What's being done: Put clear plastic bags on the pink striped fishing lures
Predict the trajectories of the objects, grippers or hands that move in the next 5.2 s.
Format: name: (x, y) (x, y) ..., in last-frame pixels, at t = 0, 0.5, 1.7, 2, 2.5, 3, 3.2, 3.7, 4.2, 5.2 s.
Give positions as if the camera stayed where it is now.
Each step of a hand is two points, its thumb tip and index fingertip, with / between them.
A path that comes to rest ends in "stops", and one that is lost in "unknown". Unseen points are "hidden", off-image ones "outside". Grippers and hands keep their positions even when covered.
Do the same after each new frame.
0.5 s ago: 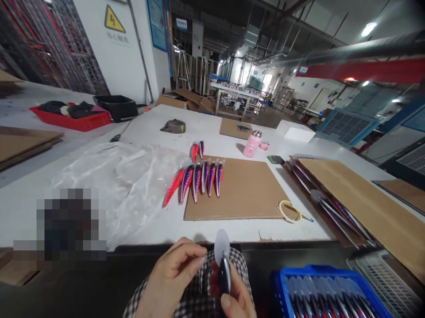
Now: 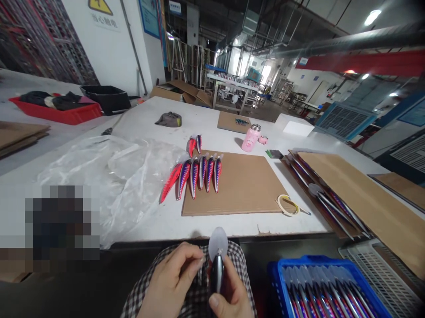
left hand: (200, 257)/(201, 263) (197, 258)/(194, 261) (203, 265)/(208, 263) (204, 263)/(207, 256) (200, 264)/(206, 260) (201, 259)/(205, 258) (202, 257)/(204, 255) (201, 257)/(205, 253) (201, 259)/(205, 256) (201, 266)/(205, 263)
right hand: (218, 303)/(220, 256) (207, 305)/(218, 259) (201, 301)/(214, 258) (206, 292)/(215, 255) (210, 295)/(215, 254) (211, 299)/(215, 253) (212, 300)/(214, 256) (214, 297)/(215, 255) (215, 297)/(213, 257) (214, 305)/(211, 258)

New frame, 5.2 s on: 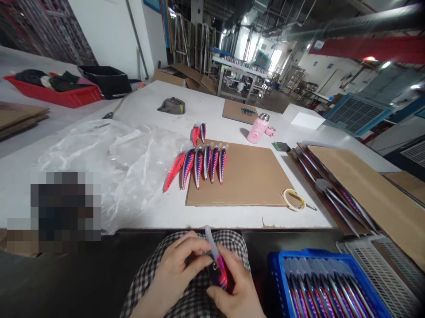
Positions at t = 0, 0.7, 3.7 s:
left hand: (205, 256)/(209, 254) (205, 253)/(206, 262) unknown
right hand: (217, 292)/(215, 248) (222, 282)/(218, 249) (233, 185)/(234, 174)

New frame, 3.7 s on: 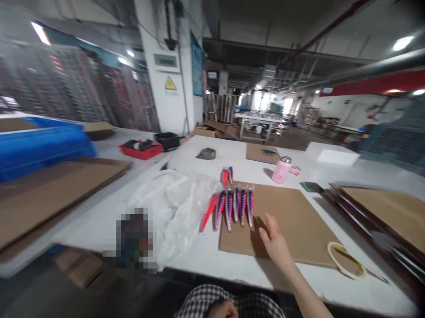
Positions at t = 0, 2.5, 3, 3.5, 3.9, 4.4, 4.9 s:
pink striped fishing lure: (250, 206) hidden outside outside outside outside outside

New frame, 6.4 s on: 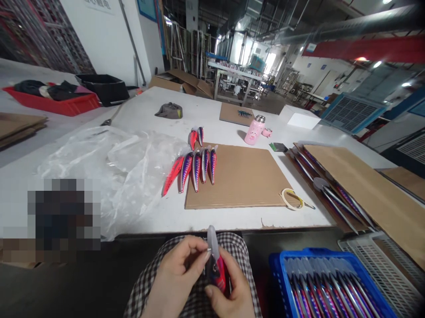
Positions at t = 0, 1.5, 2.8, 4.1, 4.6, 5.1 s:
pink striped fishing lure: (216, 267) (216, 270) (216, 270) (361, 310) hidden hidden
right hand: (212, 294)/(217, 251) (212, 293)/(214, 253) (215, 290)/(214, 254) (342, 294)/(345, 288) unknown

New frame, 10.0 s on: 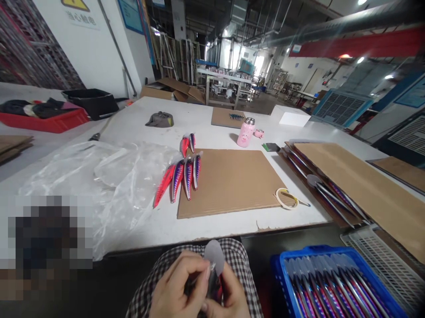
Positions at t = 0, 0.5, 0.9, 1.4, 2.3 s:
left hand: (202, 269)/(207, 274) (202, 271)/(207, 264) (199, 268)/(206, 264) (201, 264)/(203, 263) (202, 263)/(206, 253)
right hand: (200, 308)/(209, 258) (200, 296)/(210, 254) (207, 301)/(211, 253) (207, 296)/(213, 256) (215, 290)/(214, 254)

